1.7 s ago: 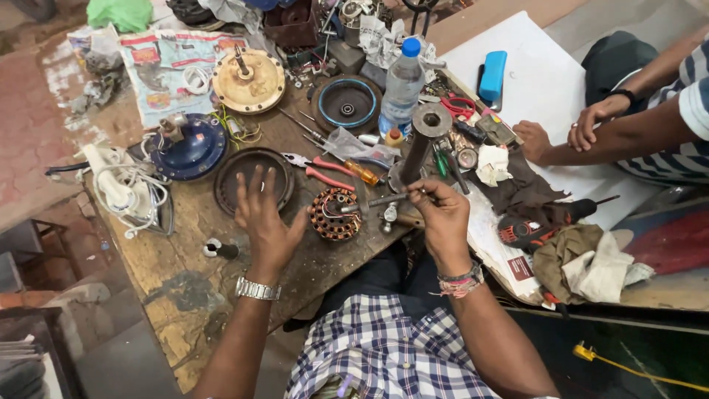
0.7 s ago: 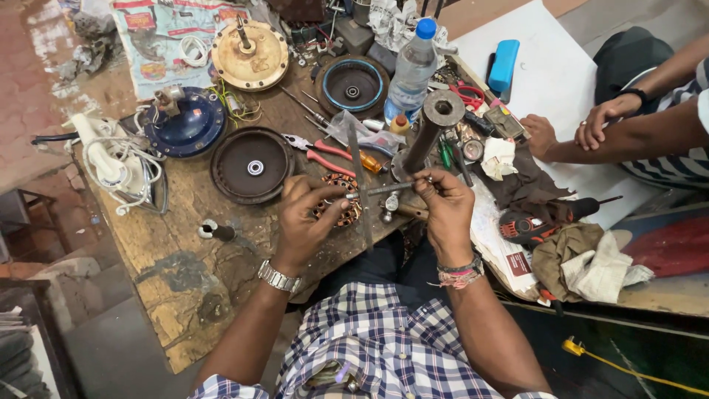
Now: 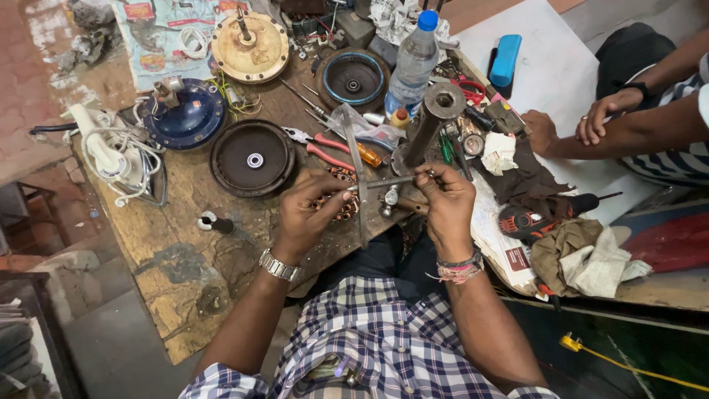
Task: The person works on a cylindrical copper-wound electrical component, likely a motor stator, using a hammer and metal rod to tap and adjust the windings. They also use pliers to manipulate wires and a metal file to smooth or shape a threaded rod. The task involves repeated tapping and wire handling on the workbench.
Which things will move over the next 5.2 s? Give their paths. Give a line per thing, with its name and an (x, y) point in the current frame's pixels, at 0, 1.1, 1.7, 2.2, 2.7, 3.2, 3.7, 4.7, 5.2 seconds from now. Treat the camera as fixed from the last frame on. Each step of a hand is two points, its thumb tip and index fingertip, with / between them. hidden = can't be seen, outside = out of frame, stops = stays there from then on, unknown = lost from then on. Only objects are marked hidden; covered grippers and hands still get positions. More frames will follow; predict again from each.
metal bearing puller with threaded rod: (368, 185) (378, 192) (368, 191) (375, 185) (378, 170) (340, 159) (331, 168) (326, 180) (324, 181)
left hand: (347, 195)/(347, 186) (365, 223)/(358, 201) (302, 198)/(270, 158) (362, 239)/(348, 174) (360, 191)/(354, 147) (336, 170)/(329, 153) (323, 171)/(317, 158) (303, 193)/(302, 188) (318, 213)/(315, 186)
right hand: (419, 177)/(419, 169) (410, 184)/(409, 178) (421, 180)/(420, 171) (420, 178)/(419, 171) (420, 165)/(421, 157) (370, 154)/(359, 143) (381, 158)/(359, 148) (353, 162)/(334, 155) (344, 165)/(329, 161)

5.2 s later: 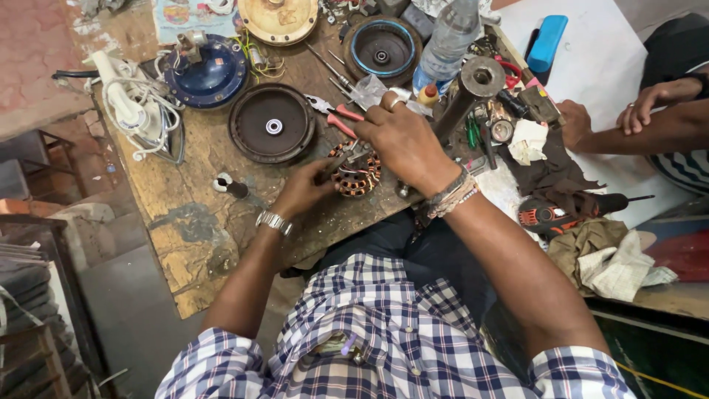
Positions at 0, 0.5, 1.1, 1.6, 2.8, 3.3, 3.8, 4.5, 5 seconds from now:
left hand: (338, 188)/(337, 160) (332, 177)/(324, 174) (351, 195)/(350, 194) (361, 188)/(359, 182) (353, 176)/(335, 139) (371, 173)/(331, 151) (370, 170)/(339, 143) stops
right hand: (375, 139)/(359, 133) (375, 138)/(362, 131) (373, 138)/(358, 129) (370, 141)/(358, 132) (369, 137)/(354, 127) (367, 137)/(355, 127) (365, 138)/(357, 131) (365, 138)/(359, 132) (380, 113)/(357, 88)

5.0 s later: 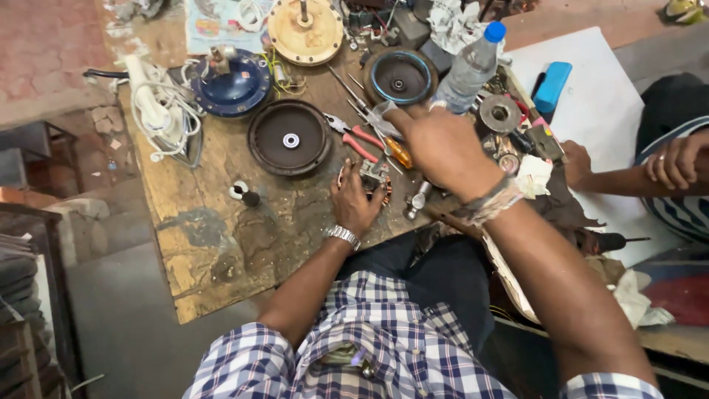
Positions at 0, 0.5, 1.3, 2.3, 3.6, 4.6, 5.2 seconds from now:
metal bearing puller with threaded rod: (373, 171) (377, 165) (382, 167) (393, 166) (383, 163) hidden hidden
left hand: (381, 188)/(358, 158) (381, 188)/(358, 159) (379, 189)/(360, 157) (382, 189)/(362, 159) (377, 187)/(354, 149) (378, 187)/(374, 169) (378, 181)/(368, 171)
right hand: (407, 132)/(388, 106) (417, 134)/(393, 96) (409, 156)/(375, 131) (396, 157)/(368, 138) (391, 150)/(365, 142) (386, 166)/(380, 151) (380, 159)/(377, 151)

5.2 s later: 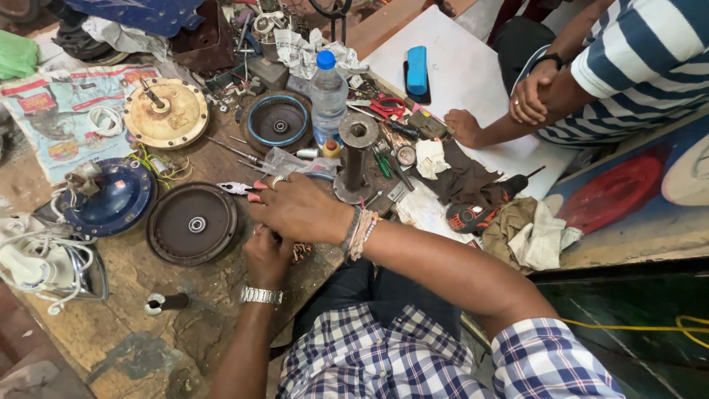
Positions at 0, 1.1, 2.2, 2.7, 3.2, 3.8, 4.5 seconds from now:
metal bearing puller with threaded rod: hidden (243, 234) (238, 230) (238, 230) (238, 230) (238, 230) (272, 227)
ball-peen hammer with wooden handle: (348, 234) (348, 234) (348, 234) (359, 226) (352, 214) (392, 212) hidden
copper-wound motor stator: (294, 246) (282, 235) (282, 244) stops
left hand: (292, 228)/(278, 225) (285, 242)/(225, 232) (298, 282)/(245, 250) (288, 276)/(238, 245) (288, 257)/(237, 220) (296, 279)/(243, 248) (254, 208)/(269, 202)
right hand: (268, 220)/(263, 212) (393, 288)/(391, 280) (401, 305)/(398, 295) (378, 232)/(366, 216) (366, 209)/(369, 209) (410, 217)/(405, 199) (275, 215)/(251, 211)

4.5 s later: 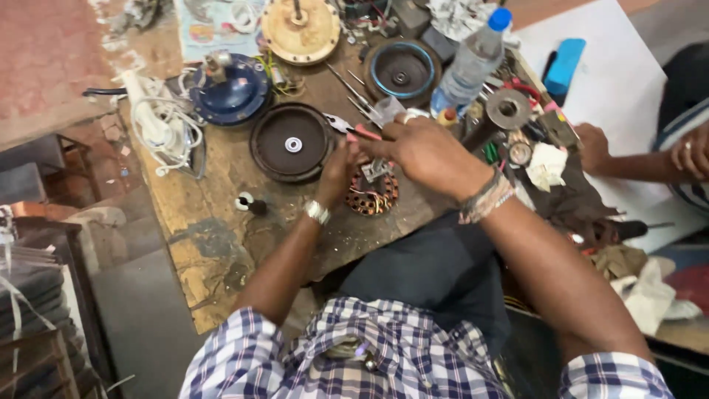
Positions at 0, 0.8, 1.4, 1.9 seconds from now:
left hand: (352, 146)/(364, 146) (382, 175)/(381, 146) (340, 147)/(359, 140) (381, 193)/(384, 157)
right hand: (389, 154)/(367, 144) (376, 191)/(371, 171) (378, 164)/(368, 155) (388, 165)/(375, 146)

